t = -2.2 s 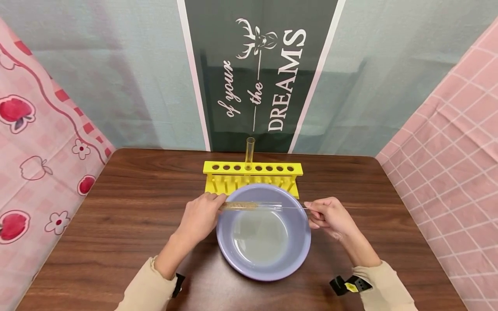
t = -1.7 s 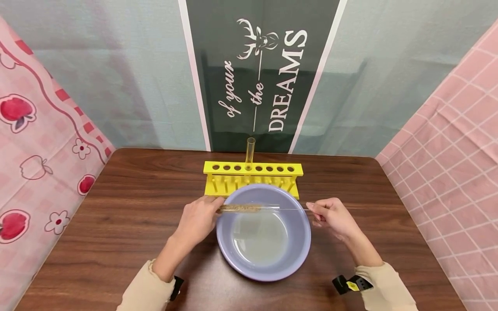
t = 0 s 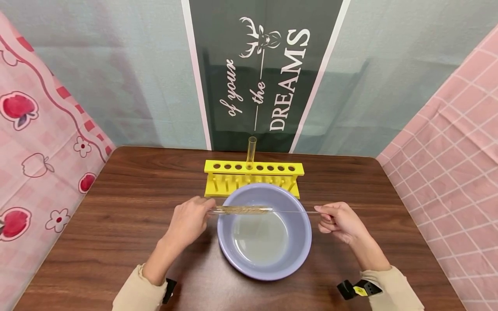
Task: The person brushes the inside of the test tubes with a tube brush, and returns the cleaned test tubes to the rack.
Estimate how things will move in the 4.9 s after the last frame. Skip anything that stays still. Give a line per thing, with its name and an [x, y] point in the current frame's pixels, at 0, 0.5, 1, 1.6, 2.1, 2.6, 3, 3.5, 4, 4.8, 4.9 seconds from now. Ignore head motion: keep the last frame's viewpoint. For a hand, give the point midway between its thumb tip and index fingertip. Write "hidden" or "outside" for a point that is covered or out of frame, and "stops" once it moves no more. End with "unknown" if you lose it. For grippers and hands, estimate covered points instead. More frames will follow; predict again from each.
clear glass test tube: [234, 210] [232, 214] [232, 218] [230, 215] [227, 213] [222, 217] [217, 218] [192, 214] [208, 213] [215, 220] [215, 219]
wire-handled tube brush: [267, 210] [269, 212] [273, 214] [275, 213] [278, 213] [281, 213] [283, 213] [314, 206] [304, 212] [299, 216] [298, 216]
left hand: [212, 214] [213, 222] [212, 228] [211, 223] [208, 218] [206, 222] [202, 224] [173, 223] [189, 219] [195, 222] [196, 223]
right hand: [330, 217] [328, 218] [330, 216] [336, 217] [341, 218] [341, 218] [342, 218] [375, 220] [367, 222] [361, 222] [360, 223]

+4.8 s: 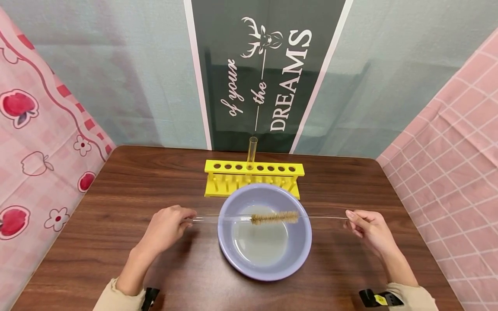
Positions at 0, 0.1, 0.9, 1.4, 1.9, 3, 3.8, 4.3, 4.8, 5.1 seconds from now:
clear glass test tube: [216, 219] [216, 219] [216, 215] [217, 222] [232, 214] [250, 219] [252, 215] [250, 212] stops
wire-handled tube brush: [299, 217] [298, 216] [296, 212] [292, 219] [272, 213] [248, 219] [249, 215] [249, 212] [250, 213] [252, 210]
left hand: [196, 222] [196, 222] [197, 220] [198, 224] [208, 217] [227, 224] [224, 216] [226, 217] [229, 220] [228, 214]
right hand: [361, 223] [360, 224] [356, 225] [352, 225] [332, 221] [306, 222] [307, 218] [306, 217] [307, 214] [310, 215]

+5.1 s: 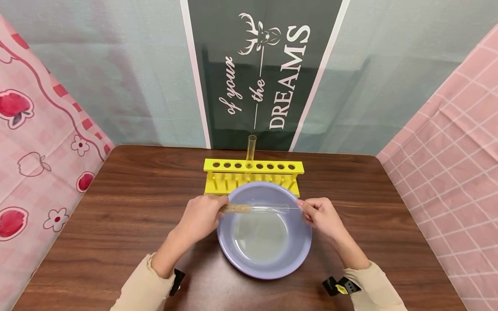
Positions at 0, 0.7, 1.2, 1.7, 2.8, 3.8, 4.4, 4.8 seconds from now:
clear glass test tube: [249, 208] [249, 209] [249, 216] [246, 213] [243, 215] [240, 211] [235, 215] [232, 213]
wire-handled tube brush: [251, 208] [254, 209] [255, 216] [253, 213] [261, 213] [265, 212] [265, 214] [269, 211]
left hand: [227, 213] [227, 214] [232, 224] [226, 219] [226, 222] [218, 214] [215, 225] [212, 222]
right hand: [310, 213] [314, 214] [311, 215] [311, 217] [318, 215] [330, 216] [326, 219] [330, 214]

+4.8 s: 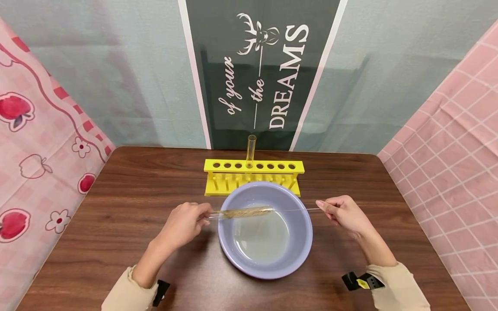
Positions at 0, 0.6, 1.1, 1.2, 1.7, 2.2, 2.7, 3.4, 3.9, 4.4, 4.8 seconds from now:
clear glass test tube: [233, 213] [227, 213] [223, 220] [223, 220] [218, 217] [216, 216] [211, 221] [190, 214] [193, 182] [198, 148] [206, 134]
wire-handled tube brush: [269, 211] [273, 210] [274, 213] [275, 213] [278, 213] [281, 212] [284, 212] [315, 205] [307, 216] [304, 217] [303, 218]
left hand: [212, 222] [206, 220] [202, 228] [201, 228] [201, 224] [197, 223] [193, 228] [167, 225] [178, 204] [198, 170] [209, 154]
right hand: [331, 213] [335, 212] [330, 215] [330, 215] [341, 216] [345, 215] [344, 215] [380, 216] [373, 222] [368, 224] [367, 223]

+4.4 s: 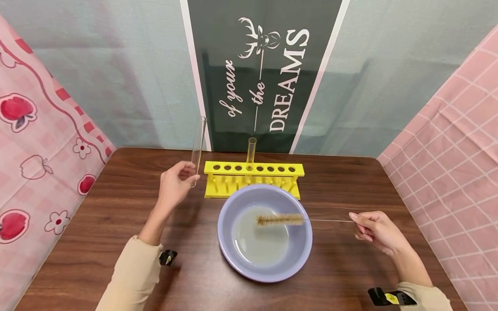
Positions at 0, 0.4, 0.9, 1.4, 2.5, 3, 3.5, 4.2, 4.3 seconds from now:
clear glass test tube: [198, 150] [207, 136] [214, 138] [216, 140] [216, 158] stops
left hand: [199, 172] [210, 157] [218, 156] [221, 158] [220, 165] [220, 165] [223, 175] [251, 161] [252, 161]
right hand: [368, 227] [367, 227] [366, 229] [363, 229] [363, 231] [361, 230] stops

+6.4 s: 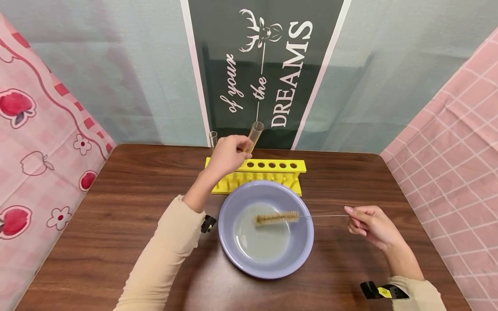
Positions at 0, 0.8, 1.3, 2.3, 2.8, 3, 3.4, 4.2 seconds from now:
clear glass test tube: [249, 145] [212, 186] [208, 195] [213, 202] [213, 203] stops
wire-handled tube brush: [300, 216] [301, 208] [306, 197] [299, 204] stops
left hand: [257, 151] [213, 188] [210, 197] [216, 203] [214, 204] [214, 205] [215, 207] [217, 210]

